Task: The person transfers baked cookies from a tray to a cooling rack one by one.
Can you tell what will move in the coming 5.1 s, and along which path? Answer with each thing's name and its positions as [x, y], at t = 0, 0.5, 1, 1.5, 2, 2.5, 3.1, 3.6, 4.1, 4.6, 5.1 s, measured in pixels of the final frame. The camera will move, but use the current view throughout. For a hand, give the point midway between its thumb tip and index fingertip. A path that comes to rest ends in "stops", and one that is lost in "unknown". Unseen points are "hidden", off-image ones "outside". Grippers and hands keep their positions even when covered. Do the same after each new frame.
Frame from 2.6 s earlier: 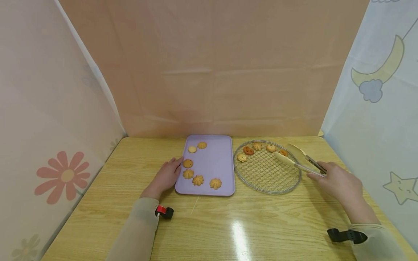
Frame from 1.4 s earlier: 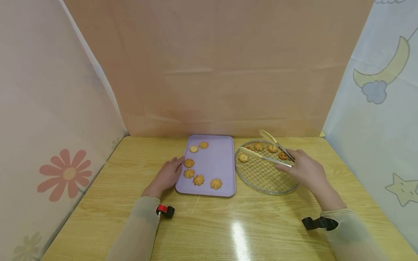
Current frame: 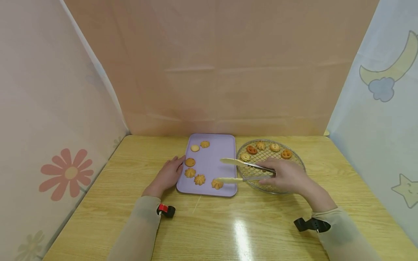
golden swirl cookie: [217, 184] [217, 184] [217, 184] [217, 178] [216, 173] [216, 174] [217, 173] [216, 169] [217, 169] [217, 168] [218, 166]

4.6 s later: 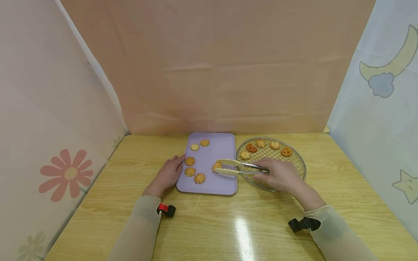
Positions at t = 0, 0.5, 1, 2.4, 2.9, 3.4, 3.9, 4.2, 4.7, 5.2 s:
metal tongs with cream tips: [242, 168] [243, 167] [250, 160] [277, 155] [284, 157] [290, 159] [292, 161] [292, 161] stops
golden swirl cookie: [217, 167] [218, 164] [223, 155] [248, 147] [254, 147] [260, 149] [264, 151] stops
right hand: [257, 171] [258, 170] [265, 165] [292, 164] [300, 165] [306, 168] stops

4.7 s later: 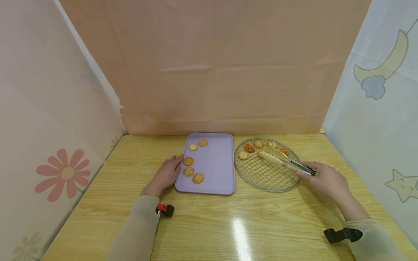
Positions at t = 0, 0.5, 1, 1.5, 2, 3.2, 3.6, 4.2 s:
metal tongs with cream tips: [288, 161] [287, 162] [286, 162] [285, 158] [274, 151] [236, 148] [229, 147] [225, 147]
right hand: [305, 169] [304, 170] [304, 170] [302, 167] [289, 160] [249, 154] [242, 153] [236, 152]

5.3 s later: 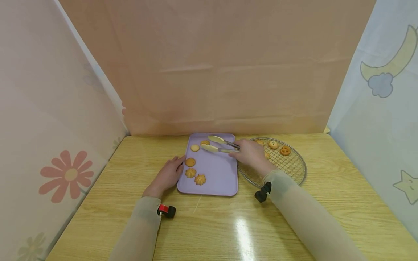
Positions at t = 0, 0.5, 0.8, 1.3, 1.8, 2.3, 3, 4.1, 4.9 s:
metal tongs with cream tips: [223, 146] [223, 146] [223, 146] [223, 145] [225, 145] [227, 145] [228, 144] [241, 146] [256, 148]
golden swirl cookie: [205, 143] [206, 141] [207, 142] [207, 141] [209, 140] [210, 140] [211, 139] [221, 140] [233, 142]
right hand: [234, 149] [234, 149] [234, 149] [234, 150] [236, 149] [237, 150] [239, 150] [254, 151] [271, 155]

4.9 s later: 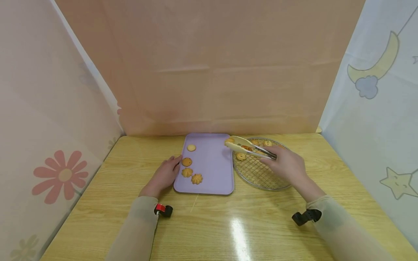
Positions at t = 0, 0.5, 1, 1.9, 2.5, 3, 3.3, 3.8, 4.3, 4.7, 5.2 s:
metal tongs with cream tips: [251, 148] [264, 149] [271, 153] [285, 158] [300, 161] [311, 166] [313, 167] stops
golden swirl cookie: [229, 141] [240, 141] [247, 144] [261, 148] [275, 149] [284, 152] [287, 154] [287, 156] stops
right hand: [266, 155] [277, 156] [286, 160] [300, 166] [318, 170] [331, 174] [334, 176] stops

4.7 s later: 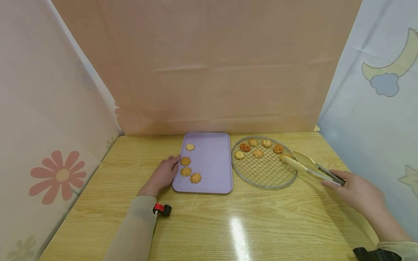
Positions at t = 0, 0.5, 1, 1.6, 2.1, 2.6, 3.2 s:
metal tongs with cream tips: [314, 168] [313, 169] [313, 169] [311, 164] [291, 155] [266, 149] hidden
right hand: [334, 176] [333, 177] [334, 177] [331, 173] [307, 164] [279, 156] unknown

